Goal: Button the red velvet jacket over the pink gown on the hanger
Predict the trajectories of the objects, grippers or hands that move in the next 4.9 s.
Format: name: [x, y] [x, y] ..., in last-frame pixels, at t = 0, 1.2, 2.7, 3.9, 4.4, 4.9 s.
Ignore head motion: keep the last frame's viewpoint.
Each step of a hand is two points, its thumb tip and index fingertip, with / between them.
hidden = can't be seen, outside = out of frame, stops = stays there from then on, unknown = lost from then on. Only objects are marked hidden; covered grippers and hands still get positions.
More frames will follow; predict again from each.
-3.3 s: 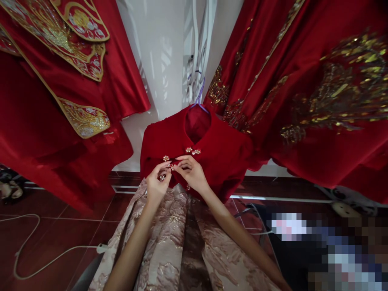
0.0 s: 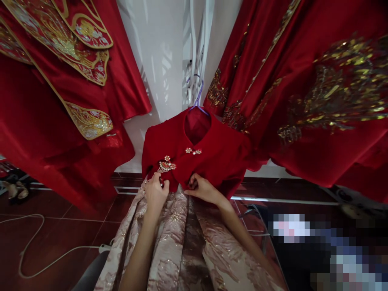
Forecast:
left hand: [164, 180]/[161, 175] [167, 181]/[168, 177] [161, 185]/[161, 180] [169, 184]/[167, 184] [171, 171]/[172, 175] [171, 161]/[171, 161]
right hand: [185, 193]/[191, 185] [186, 192]/[186, 189] [181, 185]/[178, 178] [176, 188]/[173, 181] [182, 191]/[183, 188] [183, 193]/[186, 191]

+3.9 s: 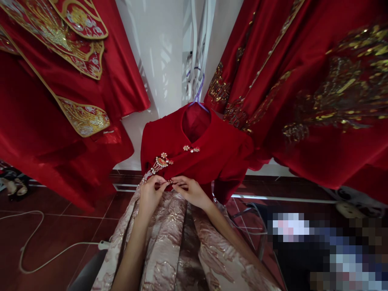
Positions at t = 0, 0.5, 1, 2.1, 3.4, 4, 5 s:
red velvet jacket: [194, 153] [194, 153] [194, 153] [201, 154] [197, 134] [196, 134] [184, 158]
pink brocade gown: [184, 239] [184, 239] [184, 239] [184, 239] [184, 239] [184, 239] [184, 220]
left hand: [168, 183]/[166, 184] [169, 170]/[171, 174] [170, 160]/[170, 159] [194, 152]/[194, 150] [147, 127]/[140, 109] [145, 129]/[146, 121] [158, 124]/[157, 132]
right hand: [175, 187]/[171, 180] [180, 190]/[182, 188] [182, 193]/[185, 191] [208, 201]/[212, 195] [218, 145]/[233, 127] [241, 137]/[245, 131] [246, 133]/[241, 140]

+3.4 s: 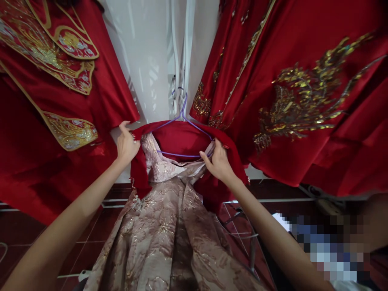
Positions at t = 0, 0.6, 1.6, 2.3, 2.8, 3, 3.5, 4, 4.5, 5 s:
red velvet jacket: [183, 144] [183, 144] [172, 167] stops
left hand: [137, 139]/[130, 122] [135, 140]/[136, 133] [148, 135]/[146, 142] [171, 165]/[168, 168] [181, 169]/[178, 170] [183, 169]/[179, 171] [163, 158]/[160, 162] [164, 160]/[162, 164] [142, 144]/[143, 150] [127, 144]/[128, 150]
right hand: [202, 153]/[215, 137] [222, 145]/[225, 139] [225, 142]/[222, 148] [220, 165]/[218, 169] [231, 159]/[229, 162] [232, 157]/[229, 160] [231, 157]/[228, 159] [223, 146]/[221, 149] [210, 134]/[211, 136] [211, 133]/[212, 136]

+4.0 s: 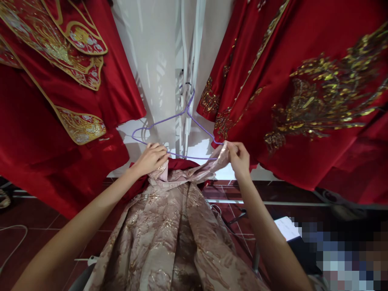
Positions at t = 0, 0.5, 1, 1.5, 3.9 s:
red velvet jacket: [177, 165] [177, 165] [177, 165] [177, 165] [178, 147]
pink brocade gown: [177, 226] [178, 223] [177, 223] [178, 223] [177, 242]
left hand: [169, 157]/[166, 161] [148, 141]/[148, 146] [133, 141]/[134, 146] [146, 134]/[147, 139] [166, 130]/[163, 130]
right hand: [231, 145]/[229, 147] [218, 132]/[219, 134] [218, 131]/[219, 134] [217, 133]/[219, 136] [206, 138]/[210, 134]

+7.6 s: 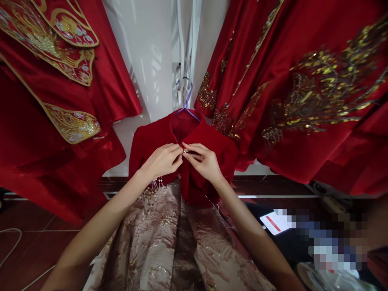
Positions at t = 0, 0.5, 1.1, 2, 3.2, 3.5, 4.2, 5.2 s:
left hand: [183, 157]/[183, 160] [178, 165]/[186, 165] [169, 182]/[167, 180] [171, 180]/[173, 178] [162, 164]/[161, 161] [167, 181]/[163, 174] [155, 185]/[136, 172] [152, 177]/[134, 158]
right hand: [187, 155]/[183, 144] [204, 172]/[205, 155] [195, 177]/[191, 173] [176, 182]/[175, 177] [167, 160]/[165, 156] [177, 175]/[173, 174] [181, 182]/[178, 178] [180, 185]/[177, 178]

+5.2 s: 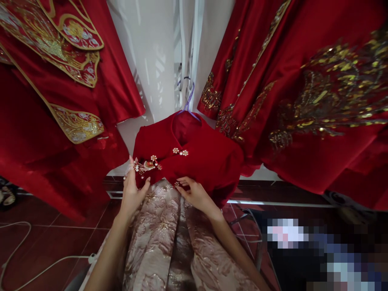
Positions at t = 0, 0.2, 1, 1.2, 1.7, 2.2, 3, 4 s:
left hand: [150, 179]/[133, 159] [156, 180]/[142, 160] [161, 196]/[156, 187] [160, 195]/[158, 190] [163, 193]/[160, 189] [161, 193]/[160, 189] [162, 191]/[162, 188] [162, 195]/[162, 190]
right hand: [178, 188]/[176, 181] [178, 190]/[176, 183] [180, 186]/[185, 185] [175, 202]/[178, 195] [165, 191]/[169, 191] [164, 192]/[167, 191] [168, 186]/[169, 186] [167, 191]/[165, 186]

